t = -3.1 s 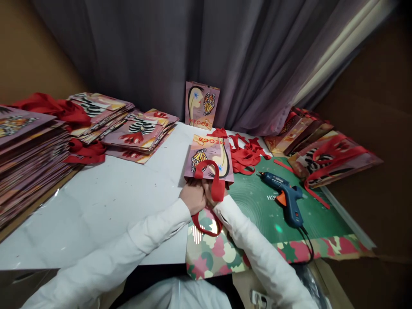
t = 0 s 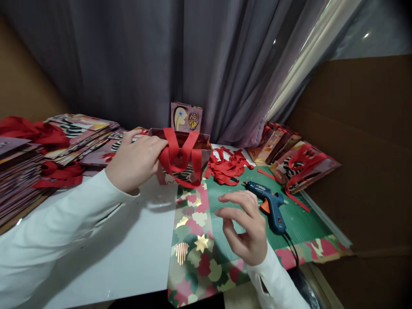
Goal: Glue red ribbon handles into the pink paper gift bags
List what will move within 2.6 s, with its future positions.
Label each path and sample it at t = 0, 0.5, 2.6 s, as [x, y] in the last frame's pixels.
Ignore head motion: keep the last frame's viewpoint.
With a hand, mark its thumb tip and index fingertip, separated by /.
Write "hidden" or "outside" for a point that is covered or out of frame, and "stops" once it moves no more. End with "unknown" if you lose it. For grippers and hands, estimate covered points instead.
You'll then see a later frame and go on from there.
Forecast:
left hand: [159, 155]/[168, 152] [226, 208]/[233, 208] [295, 256]/[311, 227]
right hand: [229, 216]/[217, 218] [223, 223]/[214, 230] unknown

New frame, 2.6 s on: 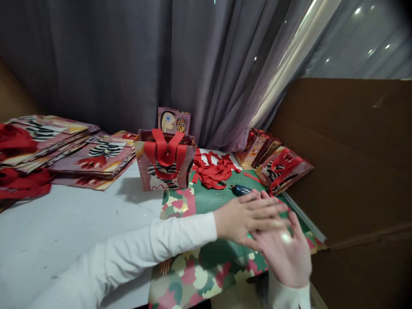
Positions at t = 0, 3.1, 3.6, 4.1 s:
pink paper gift bag with red handles: [165, 160] [167, 201] [169, 187] [170, 182]

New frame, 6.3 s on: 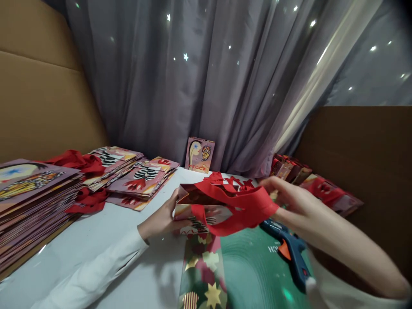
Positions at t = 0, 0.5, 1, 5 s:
pink paper gift bag with red handles: [209, 206] [209, 222] [207, 224] outside
right hand: [260, 208]/[254, 195] [233, 241]/[222, 233] [232, 233]/[224, 237] [132, 160]/[142, 155]

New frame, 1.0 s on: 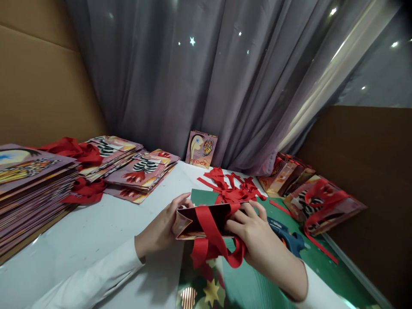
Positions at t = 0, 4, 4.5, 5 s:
pink paper gift bag with red handles: [207, 221] outside stops
pink paper gift bag without handles: [202, 149] [202, 149] [199, 152] [199, 172]
right hand: [234, 231]/[225, 235] [131, 151]/[142, 146] [203, 144]/[204, 137] [201, 184]/[201, 186]

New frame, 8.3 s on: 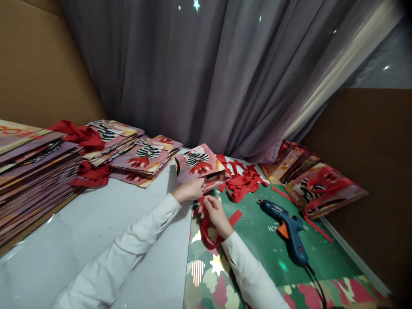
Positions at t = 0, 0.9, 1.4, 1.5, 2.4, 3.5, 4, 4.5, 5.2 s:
pink paper gift bag without handles: [199, 166] [202, 168] [203, 167] [203, 168] [203, 167] hidden hidden [206, 170] [207, 170]

